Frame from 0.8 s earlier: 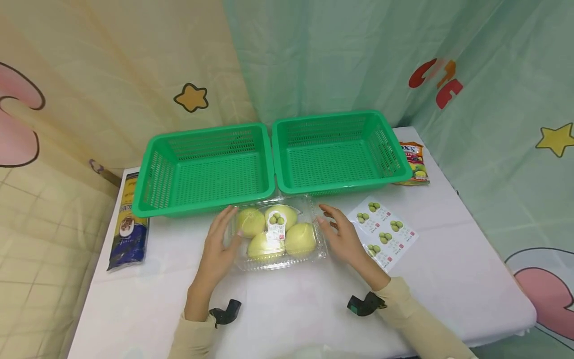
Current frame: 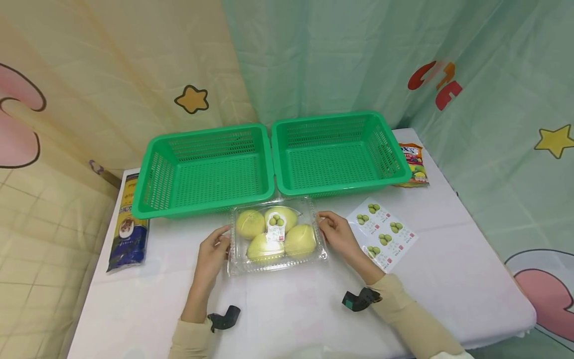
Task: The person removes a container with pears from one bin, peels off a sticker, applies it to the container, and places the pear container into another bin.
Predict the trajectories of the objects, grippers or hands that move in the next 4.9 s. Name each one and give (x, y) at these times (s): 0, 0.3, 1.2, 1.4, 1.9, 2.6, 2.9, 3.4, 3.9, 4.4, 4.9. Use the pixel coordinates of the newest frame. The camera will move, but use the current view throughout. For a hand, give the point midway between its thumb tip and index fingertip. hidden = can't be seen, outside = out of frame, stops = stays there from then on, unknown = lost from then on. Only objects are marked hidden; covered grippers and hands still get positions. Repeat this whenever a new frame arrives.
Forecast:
right hand: (315, 217) (316, 218) (320, 222) (320, 222) (321, 223) (327, 218) (327, 216) (329, 213) (330, 209) (332, 204) (332, 202)

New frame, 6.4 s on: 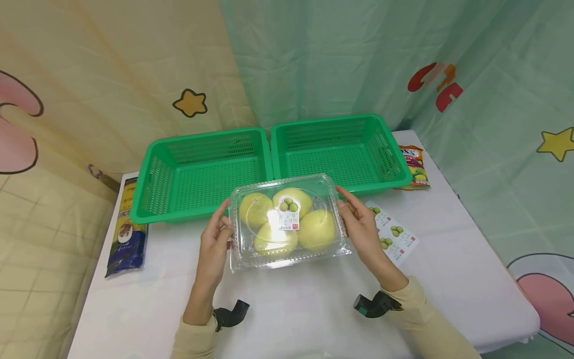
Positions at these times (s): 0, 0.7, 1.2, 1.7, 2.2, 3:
clear plastic container of pears: (287, 220) (291, 203) (296, 192) (305, 175) (317, 157) (328, 152)
left hand: (226, 212) (232, 201) (238, 195) (249, 178) (268, 160) (292, 154)
right hand: (338, 194) (343, 181) (344, 174) (351, 159) (361, 143) (365, 138)

